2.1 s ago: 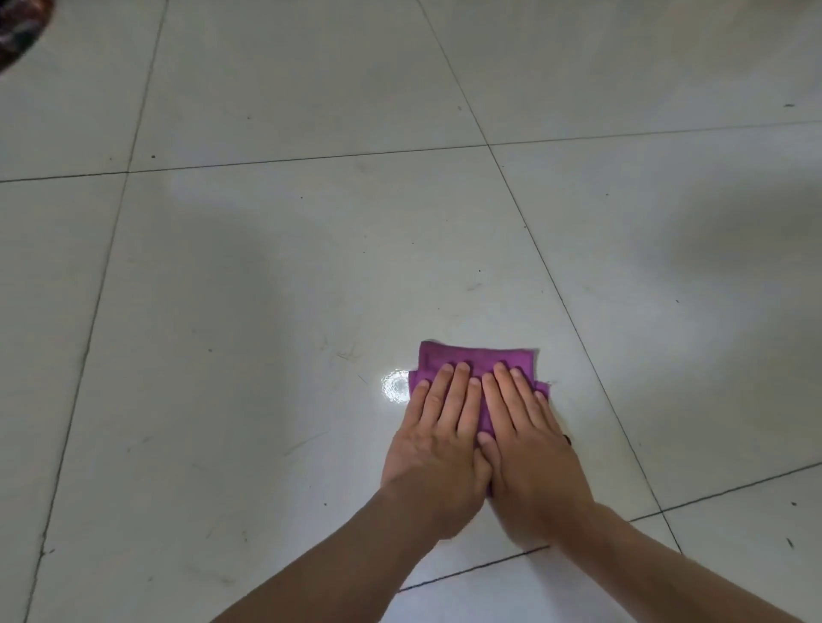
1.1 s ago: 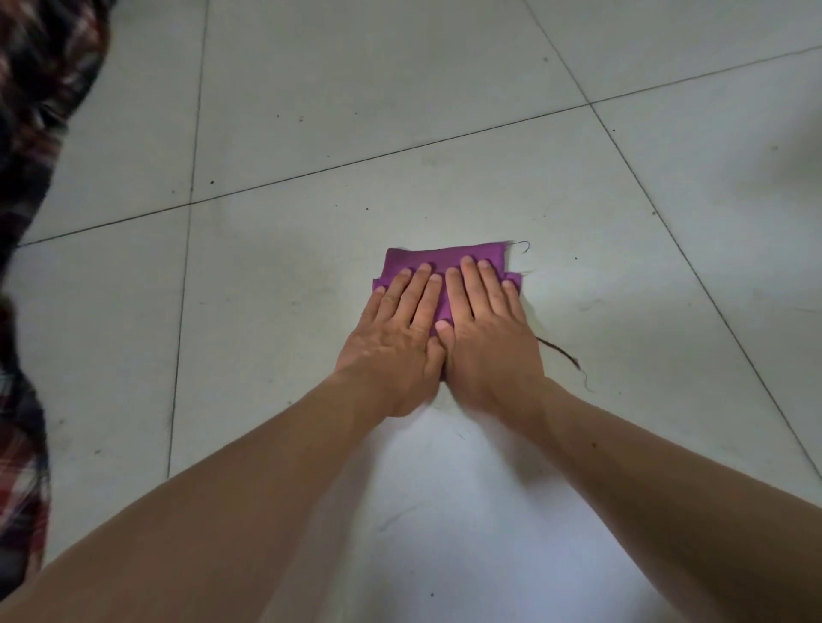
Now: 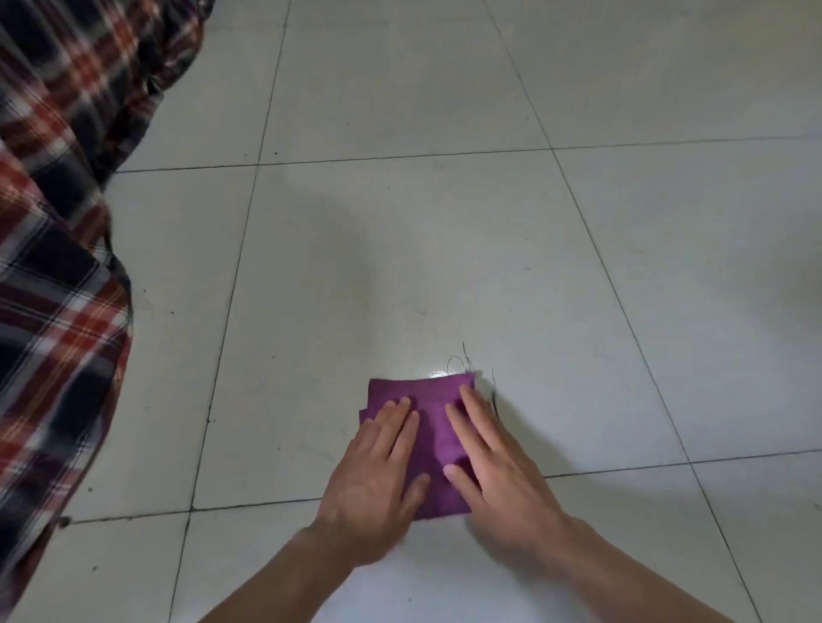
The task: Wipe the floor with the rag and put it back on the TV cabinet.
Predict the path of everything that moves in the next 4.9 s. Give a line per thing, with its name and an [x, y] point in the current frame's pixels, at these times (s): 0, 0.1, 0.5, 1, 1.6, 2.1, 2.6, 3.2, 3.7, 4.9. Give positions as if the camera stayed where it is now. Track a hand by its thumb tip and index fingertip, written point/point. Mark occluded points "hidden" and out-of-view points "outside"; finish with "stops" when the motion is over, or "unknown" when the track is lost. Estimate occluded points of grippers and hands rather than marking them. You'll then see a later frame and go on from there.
purple rag: [429, 444] [426, 448] [425, 448] [425, 453] [449, 433] [429, 432] [426, 428] [418, 395] [400, 305] [539, 275]
left hand: [420, 473]/[408, 419] [393, 458]/[387, 424] [384, 477]/[384, 447] [385, 482]/[384, 477] [391, 407]/[401, 396] [378, 431]/[372, 401] [424, 464]/[406, 406] [416, 429]/[398, 383] [399, 326]/[389, 284] [537, 295]/[529, 253]
right hand: [447, 461]/[449, 404] [467, 446]/[468, 408] [459, 473]/[459, 441] [456, 470]/[464, 460] [492, 396]/[493, 400] [477, 425]/[481, 396] [427, 456]/[436, 403] [419, 419]/[425, 361] [399, 319]/[409, 278] [532, 292]/[544, 255]

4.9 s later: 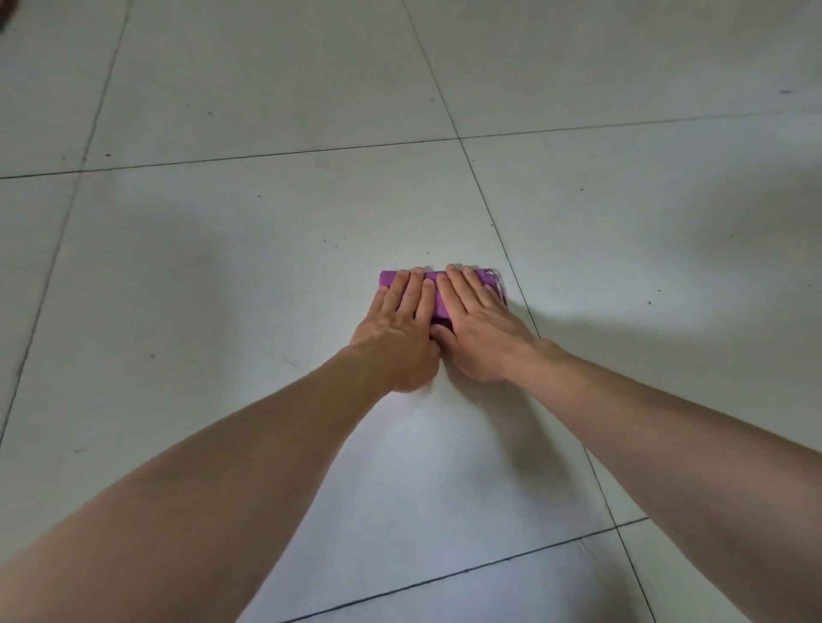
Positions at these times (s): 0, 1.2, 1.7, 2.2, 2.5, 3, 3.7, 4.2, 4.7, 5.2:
purple rag: [439, 301] [245, 382] [235, 427] [248, 538] [262, 538] [417, 530] [428, 463] [423, 325] [418, 298] [371, 430]
left hand: [437, 327]/[426, 275] [225, 428]/[236, 355] [227, 478]/[223, 404] [229, 621]/[221, 535] outside/[235, 554] [418, 579]/[403, 488] [426, 514]/[413, 433] [417, 356]/[412, 298] [409, 327]/[407, 276] [363, 472]/[356, 399]
right hand: [432, 323]/[447, 273] [232, 404]/[262, 338] [215, 467]/[251, 384] [238, 616]/[274, 517] [254, 610]/[287, 519] [406, 580]/[427, 480] [421, 498]/[442, 432] [417, 347]/[437, 296] [411, 320]/[430, 272] [362, 469]/[390, 403]

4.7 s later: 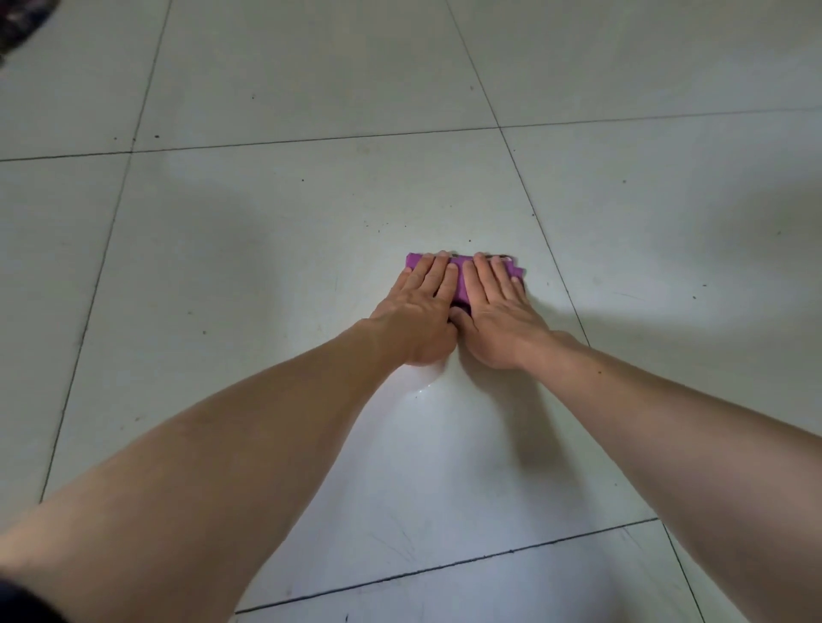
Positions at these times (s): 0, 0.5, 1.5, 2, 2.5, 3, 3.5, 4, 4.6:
purple rag: [461, 284] [416, 411] [325, 443] [311, 306] [312, 266] [314, 319] [330, 494] [334, 556] [337, 538]
left hand: [452, 313]/[451, 261] [410, 451]/[403, 380] [320, 500]/[311, 431] [300, 344]/[297, 282] [302, 299]/[300, 242] [306, 357]/[300, 294] [306, 588]/[317, 458] [298, 563]/[304, 502] [276, 504]/[277, 494]
right hand: [453, 306]/[472, 259] [408, 449]/[432, 387] [314, 489]/[337, 404] [305, 327]/[323, 274] [304, 287]/[322, 236] [301, 347]/[321, 286] [317, 565]/[357, 475] [352, 538]/[359, 478] [378, 497]/[375, 476]

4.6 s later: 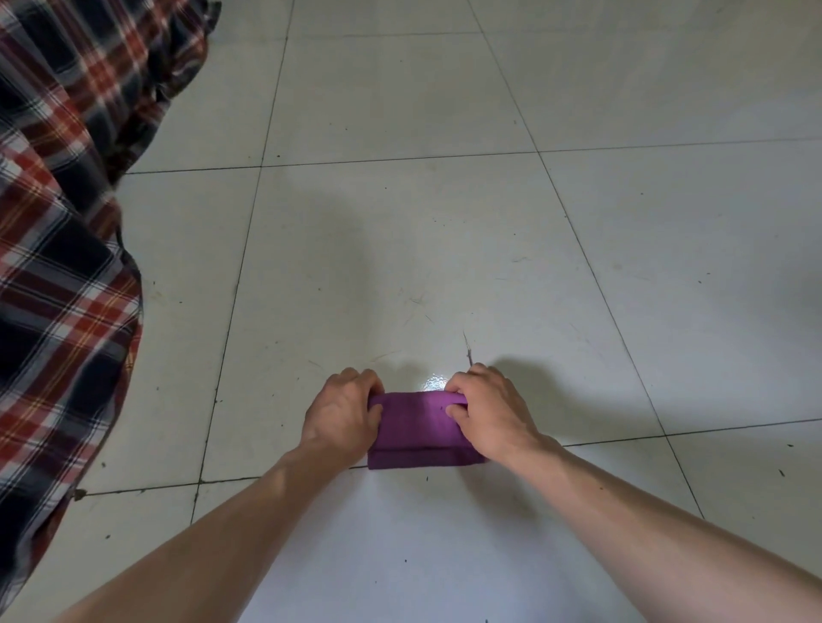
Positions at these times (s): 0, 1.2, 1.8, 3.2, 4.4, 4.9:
purple rag: [419, 428] [487, 225] outside hidden hidden hidden
left hand: [377, 400]/[377, 395] [416, 202]/[426, 187] outside unknown
right hand: [449, 401]/[446, 390] [550, 205]/[552, 190] outside unknown

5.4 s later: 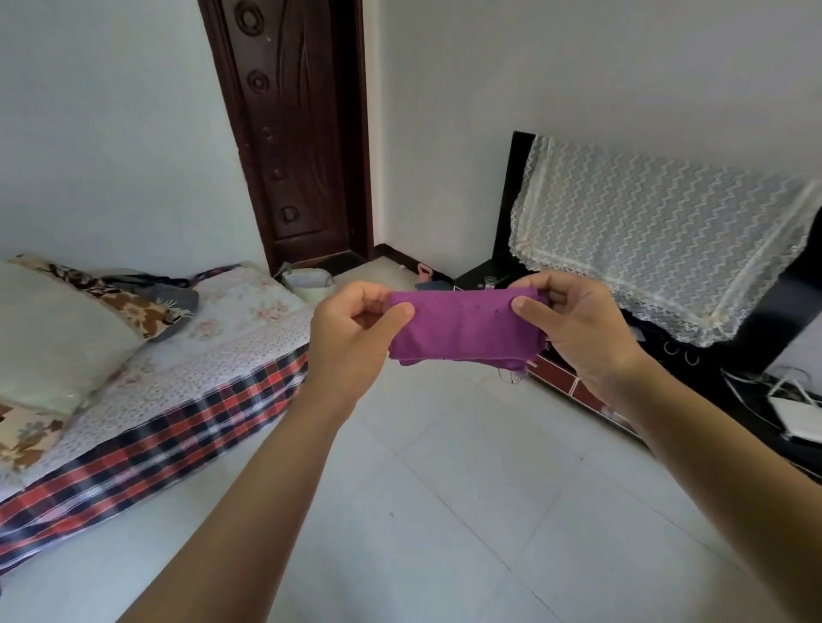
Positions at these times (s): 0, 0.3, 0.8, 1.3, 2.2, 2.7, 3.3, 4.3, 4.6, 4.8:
purple rag: [462, 326] [465, 302] [501, 251] [517, 215] [529, 184] [548, 181] [549, 187] [540, 263] [531, 285] [528, 295]
left hand: [403, 306]/[399, 299] [417, 280]/[415, 273] [467, 240]/[464, 231] [493, 206]/[494, 194] [513, 178]/[513, 173] [531, 176]/[535, 171] [537, 181]/[539, 177] [530, 256]/[532, 255] [522, 277]/[525, 276] [521, 284]/[522, 286]
right hand: [516, 301]/[509, 294] [514, 287]/[508, 277] [537, 239]/[532, 233] [547, 209]/[541, 202] [552, 181]/[548, 173] [568, 182]/[567, 173] [567, 189]/[566, 182] [555, 266]/[554, 261] [546, 288]/[546, 284] [542, 298]/[542, 295]

